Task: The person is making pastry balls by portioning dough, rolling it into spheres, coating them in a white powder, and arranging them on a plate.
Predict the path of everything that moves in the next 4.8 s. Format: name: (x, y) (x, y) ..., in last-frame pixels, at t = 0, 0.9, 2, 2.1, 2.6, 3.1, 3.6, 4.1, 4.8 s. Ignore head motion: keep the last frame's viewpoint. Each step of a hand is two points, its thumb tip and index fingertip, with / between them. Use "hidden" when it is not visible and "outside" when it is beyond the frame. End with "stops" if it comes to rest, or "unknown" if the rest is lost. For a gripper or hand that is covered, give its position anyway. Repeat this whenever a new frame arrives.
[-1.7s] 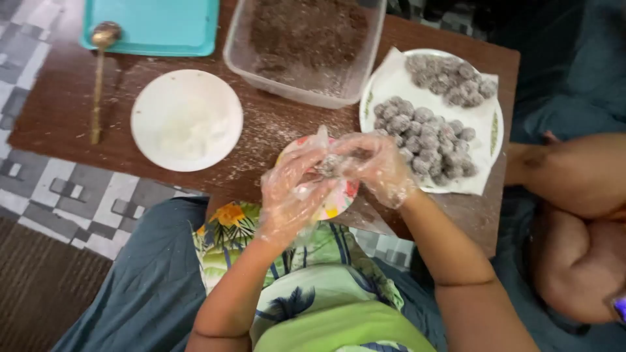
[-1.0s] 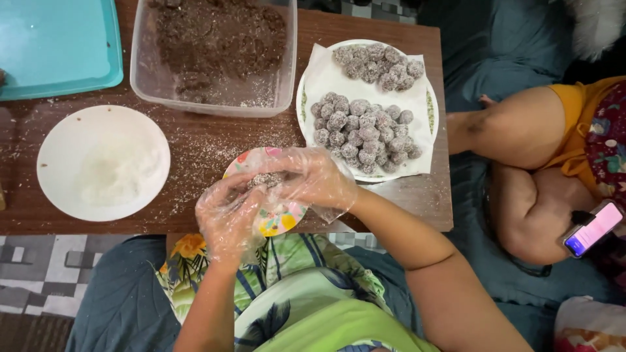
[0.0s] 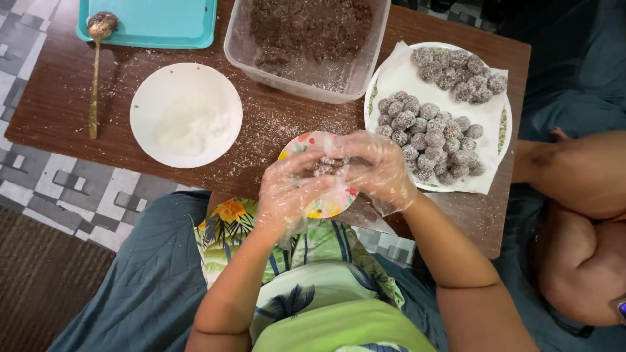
brown dough ball: (328, 166) (323, 168) (323, 171) (324, 163) (340, 143) (330, 149) (333, 141) (311, 144) (329, 154)
left hand: (334, 187)/(321, 152) (314, 176)/(315, 155) (322, 179)/(314, 155) (321, 177)/(311, 154) (304, 165)/(299, 143) (315, 162)/(316, 148) (333, 164)/(333, 149) (324, 165)/(320, 154) (319, 150)/(320, 142)
right hand: (334, 178)/(329, 155) (332, 180)/(327, 158) (331, 172)/(325, 162) (340, 168)/(336, 160) (342, 152)/(329, 125) (343, 154)/(324, 132) (337, 152)/(327, 128) (351, 144)/(342, 126) (341, 154)/(344, 141)

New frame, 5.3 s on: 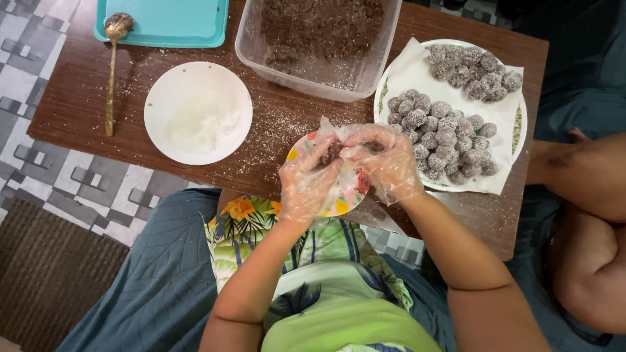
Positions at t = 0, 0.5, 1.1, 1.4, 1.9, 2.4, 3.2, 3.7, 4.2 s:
brown dough ball: (332, 152) (319, 150) (331, 162) (342, 161) (332, 156) (335, 162) (334, 156) stops
left hand: (342, 165)/(335, 140) (322, 152)/(318, 124) (323, 170)/(324, 137) (328, 161)/(327, 139) (336, 170)/(327, 150) (334, 172)/(328, 156) (329, 160)/(327, 147) (329, 159)/(326, 145) (340, 171)/(330, 144)
right hand: (339, 150)/(348, 141) (341, 159)/(337, 140) (337, 173)/(331, 153) (337, 172)/(340, 156) (342, 170)/(338, 159) (341, 170)/(340, 156) (344, 167)/(337, 146) (342, 166)/(338, 146) (347, 168)/(344, 145)

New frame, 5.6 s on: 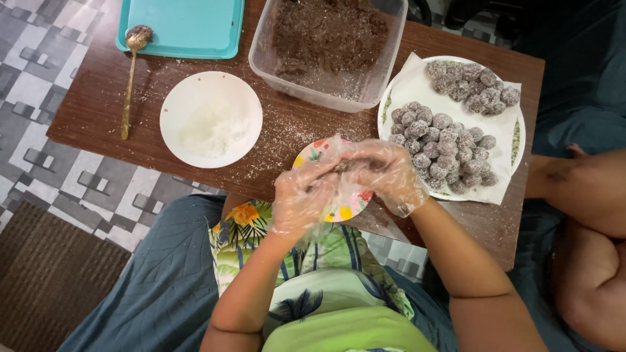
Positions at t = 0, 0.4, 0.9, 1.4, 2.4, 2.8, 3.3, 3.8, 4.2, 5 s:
brown dough ball: (342, 166) (343, 170) (351, 169) (373, 137) (365, 137) (365, 138) (366, 139) (360, 141) (360, 141) (354, 147)
left hand: (339, 180)/(338, 162) (343, 179)/(333, 167) (349, 172)/(345, 169) (301, 164)/(303, 155) (345, 167)/(346, 167) (348, 169)/(348, 167) (349, 170)/(348, 164) (335, 163)/(336, 150) (350, 187)/(353, 177) (345, 158)/(337, 146)
right hand: (345, 173)/(343, 154) (339, 180)/(341, 159) (350, 163)/(352, 164) (379, 145)/(374, 123) (367, 141)/(365, 133) (363, 147)/(360, 124) (372, 146)/(362, 127) (368, 144)/(364, 130) (368, 141)/(362, 127) (363, 150)/(352, 131)

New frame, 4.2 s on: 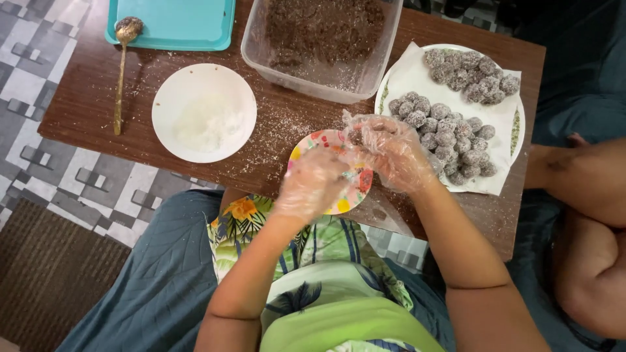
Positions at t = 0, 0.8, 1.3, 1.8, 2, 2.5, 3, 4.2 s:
brown dough ball: (355, 137) (350, 143) (343, 144) (344, 146) (343, 149) (346, 151) stops
left hand: (346, 183)/(350, 173) (340, 155)/(331, 142) (340, 146)/(336, 141) (346, 159)/(339, 141) (345, 165)/(338, 144) (349, 165)/(344, 149) (341, 159)/(342, 155) (341, 165)/(338, 156)
right hand: (364, 136)/(357, 122) (358, 146)/(347, 127) (355, 152)/(346, 136) (349, 155)/(338, 132) (350, 156)/(344, 136) (345, 161)/(347, 142) (349, 148)/(341, 137) (345, 170)/(337, 135)

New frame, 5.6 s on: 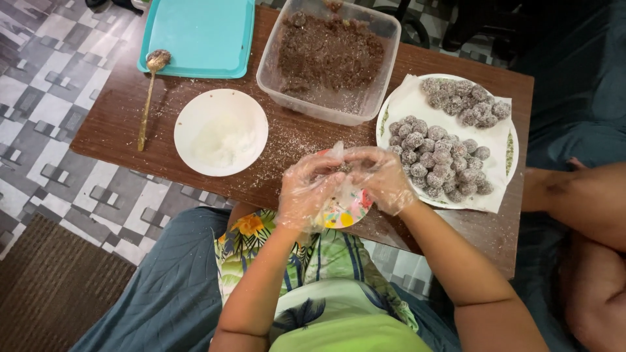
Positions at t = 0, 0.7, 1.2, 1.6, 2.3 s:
right hand: (346, 187)/(346, 163) (338, 186)/(343, 159) (348, 173)/(353, 156) stops

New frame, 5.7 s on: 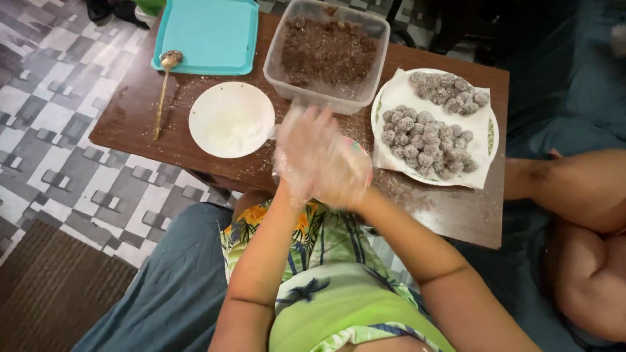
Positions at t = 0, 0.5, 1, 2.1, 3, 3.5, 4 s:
left hand: (286, 122)/(315, 104) (292, 122)/(319, 101) (269, 123)/(311, 101) (249, 126)/(296, 96) (270, 127)/(307, 108) (265, 143)/(300, 111) (273, 131)/(303, 120)
right hand: (311, 128)/(313, 135) (319, 117)/(325, 86) (362, 169)/(344, 126) (300, 142)/(307, 114) (297, 136)/(303, 103) (292, 153)/(291, 126) (319, 103)/(307, 107)

